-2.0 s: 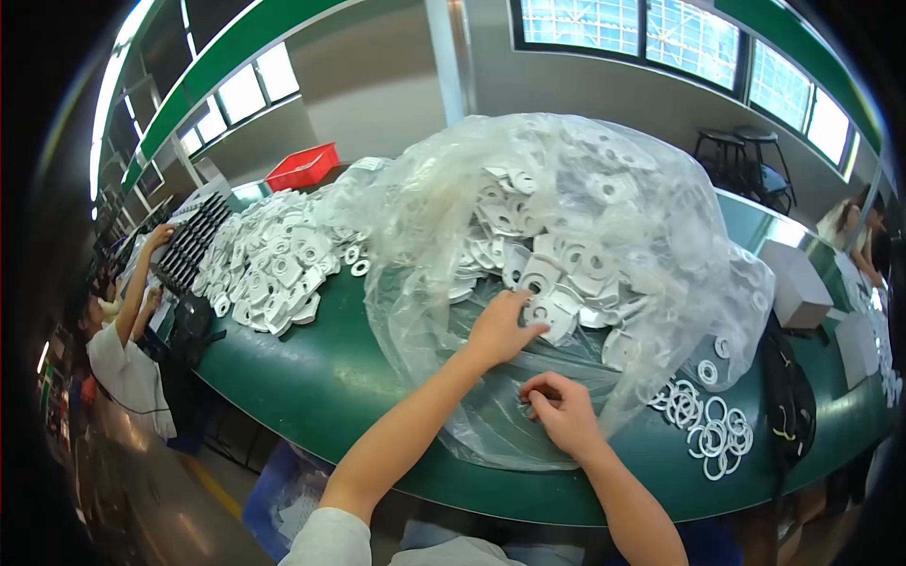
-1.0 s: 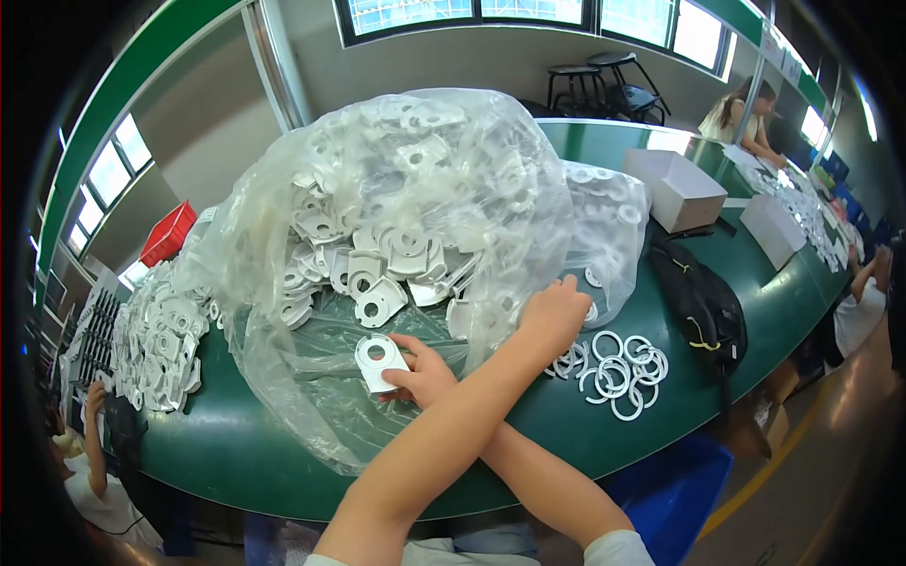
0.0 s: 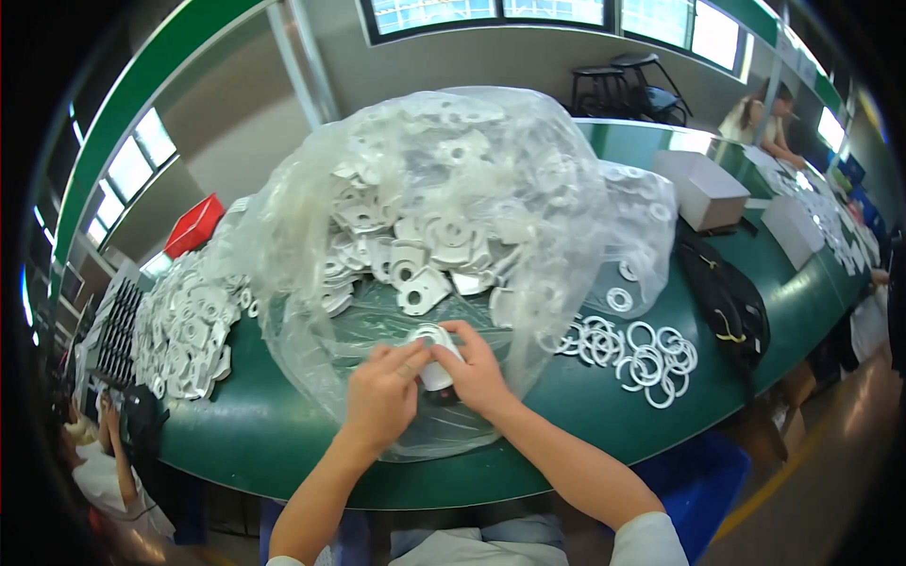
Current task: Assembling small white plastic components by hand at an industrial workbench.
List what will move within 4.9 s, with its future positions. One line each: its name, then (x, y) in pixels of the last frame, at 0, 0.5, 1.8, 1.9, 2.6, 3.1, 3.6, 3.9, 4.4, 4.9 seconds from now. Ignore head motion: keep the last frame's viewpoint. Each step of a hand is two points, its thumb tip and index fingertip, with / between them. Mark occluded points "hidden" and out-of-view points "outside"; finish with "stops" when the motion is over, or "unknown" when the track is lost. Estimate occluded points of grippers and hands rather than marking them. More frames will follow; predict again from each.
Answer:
white plastic plate with hole: (433, 358) (434, 354) (434, 380) (434, 380) (434, 377) (443, 359) (442, 357) (447, 361) (439, 377) (440, 370)
flat white plastic washer: (429, 341) (427, 341) (423, 368) (423, 368) (423, 364) (435, 345) (434, 346) (443, 349) (433, 366) (432, 360)
thin white plastic split ring: hidden hidden (423, 367) (424, 367) (422, 362) (435, 344) (435, 343) (442, 347) (434, 362) (432, 358)
left hand: (410, 378)/(428, 350) (622, 395)/(626, 382) (420, 347)/(417, 344) (419, 347)/(416, 344) (417, 347)/(410, 342) (402, 338)/(408, 334) (413, 347)/(422, 344) (423, 356)/(431, 348) (422, 360)/(426, 349) (430, 373)/(430, 341)
right hand: (432, 346)/(433, 330) (433, 346)/(429, 332) (436, 388)/(423, 356) (435, 387)/(422, 355) (431, 374)/(420, 349) (444, 363)/(438, 332) (443, 361)/(435, 339) (450, 344)/(438, 350) (442, 354)/(435, 365) (453, 342)/(436, 362)

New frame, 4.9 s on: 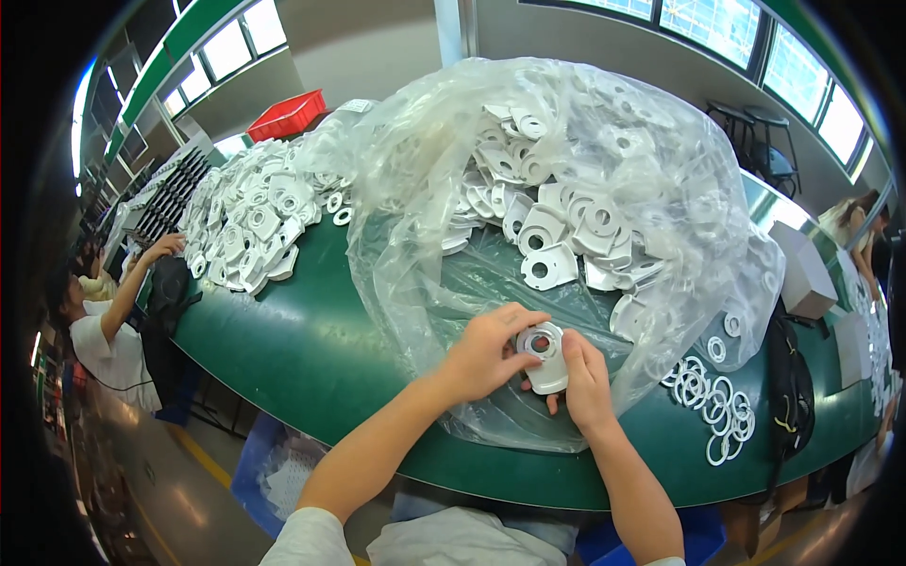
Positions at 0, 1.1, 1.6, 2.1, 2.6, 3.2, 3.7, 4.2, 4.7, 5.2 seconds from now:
white plastic plate with hole: (544, 357) (530, 327) hidden hidden hidden hidden hidden hidden hidden hidden
white plastic plate with hole: (549, 267) (549, 267) (549, 267) (562, 274) (566, 296) (571, 327) (576, 324) (570, 326) (570, 340) (577, 338)
flat white plastic washer: (539, 342) (519, 309) hidden hidden hidden hidden hidden hidden hidden hidden
flat white plastic washer: (716, 348) (716, 348) (716, 348) (716, 348) (716, 348) (735, 333) (636, 383) (515, 425) (554, 320) (550, 318)
thin white plastic split ring: (539, 341) (519, 307) hidden hidden hidden hidden hidden hidden hidden hidden
left hand: (531, 355)/(545, 322) (490, 320)/(503, 296) (241, 228)/(232, 220) (534, 273)/(525, 259) (626, 324)/(659, 320) (699, 330)/(711, 325) (534, 413)/(554, 394) (503, 436)/(517, 415) (541, 333)/(558, 311) (652, 429)/(671, 419)
right hand: (568, 333)/(539, 345) (549, 362)/(539, 335) (535, 368)/(524, 358) (534, 352)/(520, 349) (561, 321)/(554, 298) (539, 329)/(551, 294) (555, 333)/(559, 298) (554, 337)/(556, 300) (551, 346)/(550, 305) (550, 325)/(551, 303)

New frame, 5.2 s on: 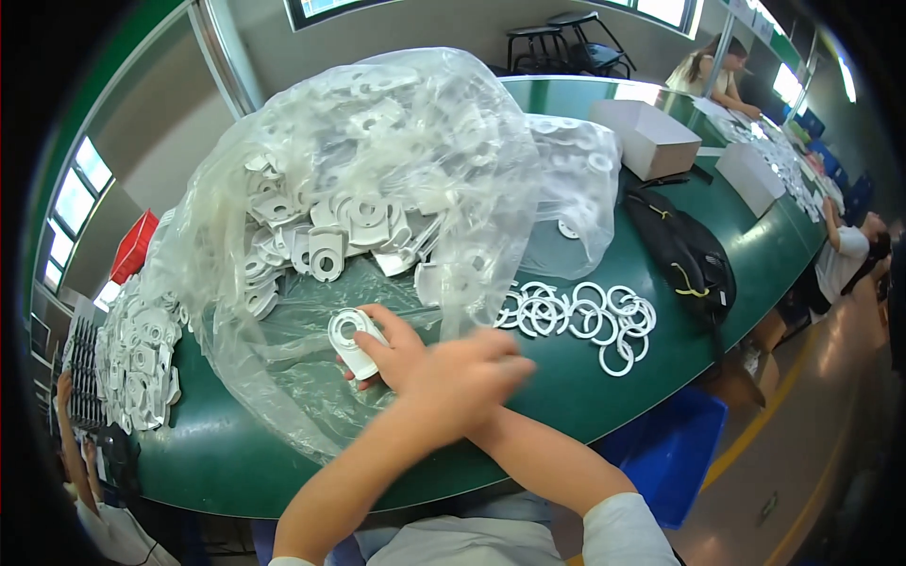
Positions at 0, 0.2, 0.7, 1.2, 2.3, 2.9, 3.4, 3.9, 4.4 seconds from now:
white plastic plate with hole: (358, 342) (359, 349) (358, 348) (362, 349) (356, 373) (356, 369) (358, 362) (359, 353) (359, 353)
flat white plastic washer: (350, 330) (348, 335) (349, 335) (363, 333) (359, 356) (360, 352) (363, 347) (365, 335) (366, 335)
thin white plastic split ring: hidden hidden (510, 322) (294, 331) (349, 358) (352, 353) (353, 347) (359, 335) (360, 334)
left hand: (513, 382)/(526, 363) (596, 375)/(604, 369) (491, 315)/(498, 310) (286, 315)/(291, 305) (346, 346)/(345, 331) (341, 344)/(340, 330) (330, 338)/(333, 330) (339, 338)/(348, 335) (342, 341)/(348, 336)
right hand: (360, 334)/(354, 313) (356, 337)/(347, 322) (362, 336)/(356, 317) (373, 331)/(360, 324) (379, 385)/(350, 344) (365, 363)/(350, 339) (368, 360)/(352, 333) (371, 353)/(359, 322) (373, 349)/(359, 322)

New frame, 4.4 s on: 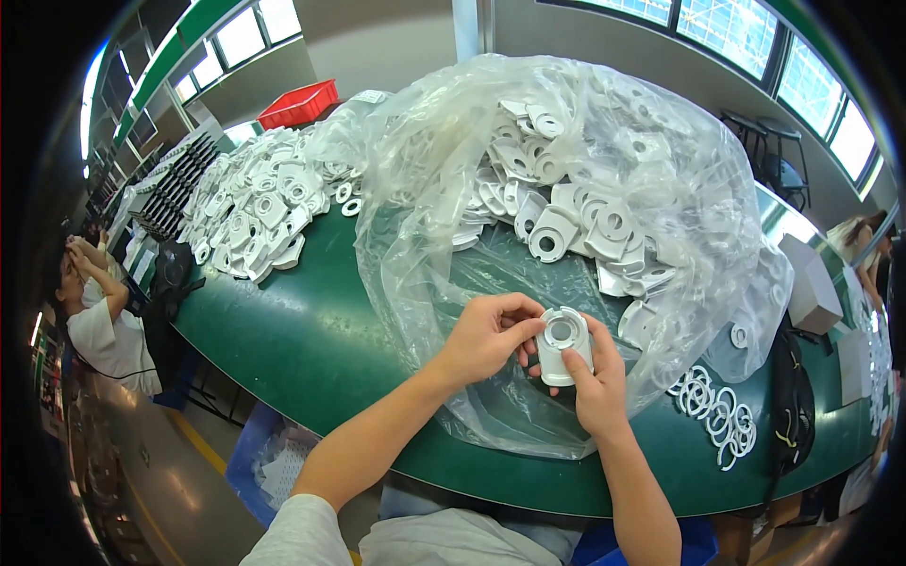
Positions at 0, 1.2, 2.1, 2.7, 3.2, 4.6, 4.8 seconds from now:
white plastic plate with hole: (563, 347) (552, 373) hidden hidden hidden hidden hidden
white plastic plate with hole: (552, 235) (552, 235) (552, 235) (552, 235) hidden (512, 320) (517, 317)
flat white plastic washer: (561, 331) (550, 360) hidden hidden hidden hidden hidden
flat white plastic washer: hidden hidden hidden hidden hidden (710, 351) (679, 327)
thin white plastic split ring: (562, 328) (551, 356) hidden hidden hidden hidden hidden
left hand: (542, 324)/(547, 323) (554, 344)/(552, 338) (251, 200)/(249, 206) (535, 244)/(521, 243) (553, 267)/(546, 244) (703, 360)/(716, 355) (678, 329)/(678, 313)
right hand: (568, 348)/(565, 316) (567, 346)/(544, 363) (571, 338)/(539, 360) (546, 345)/(527, 356) (539, 345)/(527, 344) (526, 329)/(524, 310) (558, 323)/(561, 301)

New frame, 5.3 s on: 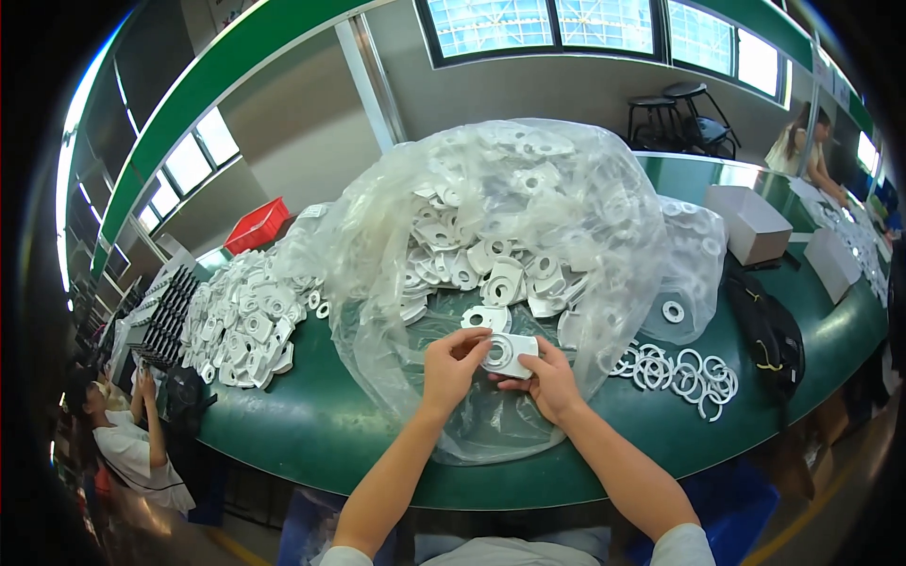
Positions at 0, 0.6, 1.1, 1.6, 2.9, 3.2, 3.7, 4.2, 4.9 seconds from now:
white plastic plate with hole: (510, 354) (505, 361) (514, 357) (527, 363) (533, 365) (536, 361) (523, 370) (522, 372) (520, 379)
flat white plastic washer: (495, 352) (508, 358) (509, 354) (509, 351) (512, 354) (515, 351) (509, 357) (508, 359) (506, 365)
thin white plastic split ring: hidden hidden hidden (495, 348) (511, 353) (515, 348) (508, 354) stops
left hand: (486, 341)/(486, 331) (593, 371)/(605, 357) (560, 339)/(563, 330) (475, 345)/(478, 339) (492, 357)/(491, 350) (497, 359)/(501, 352) (490, 354)/(496, 348) (489, 354)/(494, 350) (494, 360)/(502, 348)
right hand: (521, 354)/(510, 340) (497, 364)/(501, 351) (515, 348)/(513, 337) (522, 348)/(512, 348) (518, 362)/(513, 349) (520, 362)/(516, 346) (508, 371)/(501, 354) (507, 373)/(500, 357) (516, 357)/(504, 366)

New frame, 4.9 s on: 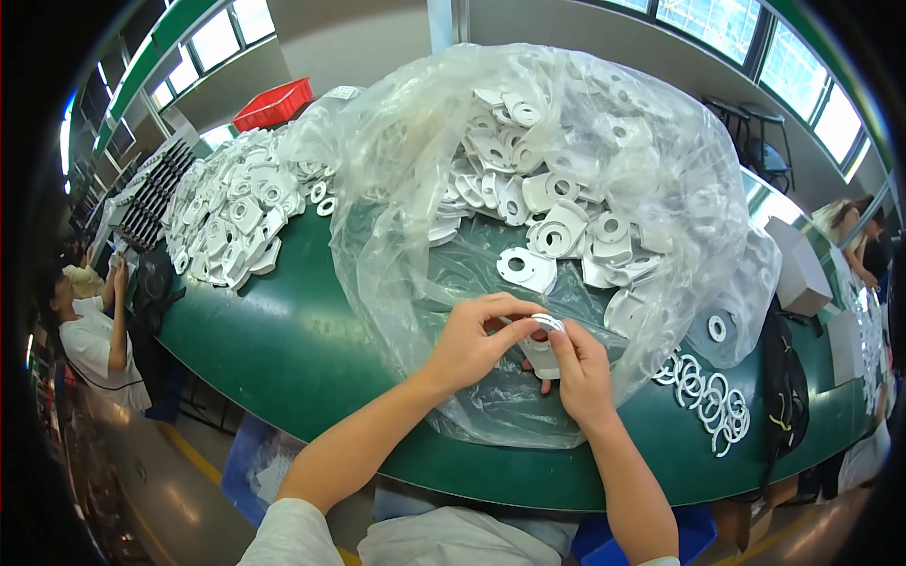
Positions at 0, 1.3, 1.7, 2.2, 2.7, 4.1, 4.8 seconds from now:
left hand: (530, 325)/(542, 312) (534, 340)/(536, 329) (538, 336)/(542, 316) (542, 349)/(551, 321) (548, 353)/(554, 327) (508, 277)/(519, 260) (487, 280)/(501, 260)
right hand: (557, 328)/(535, 332) (552, 343)/(545, 352) (555, 339)/(543, 342) (551, 345)/(542, 320) (552, 349)/(546, 322) (522, 359)/(516, 341) (518, 335)/(543, 293)

